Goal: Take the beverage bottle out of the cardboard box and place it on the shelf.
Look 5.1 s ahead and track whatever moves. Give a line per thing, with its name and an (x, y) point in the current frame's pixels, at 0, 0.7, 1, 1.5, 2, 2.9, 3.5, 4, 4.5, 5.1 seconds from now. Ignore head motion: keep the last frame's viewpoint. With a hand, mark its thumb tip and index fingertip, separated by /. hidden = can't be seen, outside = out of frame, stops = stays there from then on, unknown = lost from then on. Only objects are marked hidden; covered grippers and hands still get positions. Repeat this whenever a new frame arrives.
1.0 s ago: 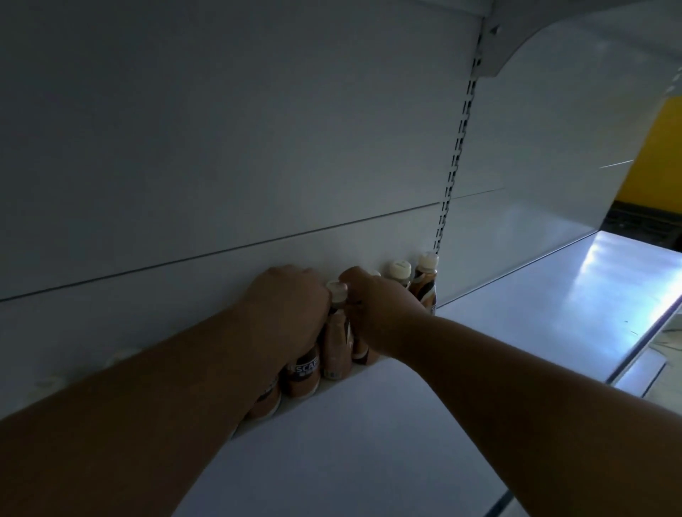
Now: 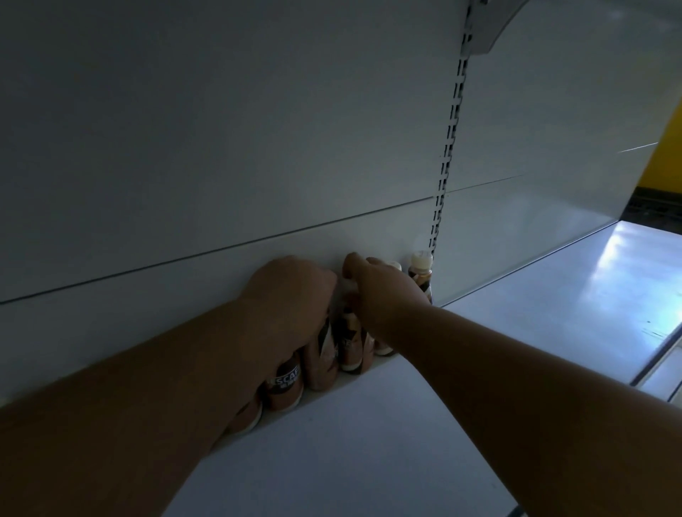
brown Nescafe bottle with white cap: (321, 348) (323, 349) (321, 348) (321, 351) (322, 351) (335, 369) stops
brown Nescafe bottle with white cap: (384, 343) (384, 343) (384, 343) (384, 343) (384, 343) (394, 315) (409, 313) (408, 316) (402, 315) (400, 316)
brown Nescafe bottle with white cap: (420, 285) (420, 285) (420, 285) (420, 285) (420, 285) (420, 285) (427, 308) (426, 306) (420, 305) (418, 305)
left hand: (333, 294)/(328, 290) (339, 303)/(340, 279) (330, 299)/(331, 287) (336, 305)/(334, 287) (331, 300)/(327, 290) (358, 280)/(355, 268) (401, 266)/(397, 262) (403, 270)/(397, 270) (401, 274)/(395, 272) (398, 267)/(393, 266)
right hand: (344, 289)/(343, 269) (352, 291)/(340, 273) (351, 291)/(342, 272) (351, 294)/(337, 269) (343, 292)/(344, 270) (386, 284)/(377, 260) (417, 268)/(419, 253) (411, 270)/(417, 257) (410, 267)/(406, 253) (408, 270)/(409, 250)

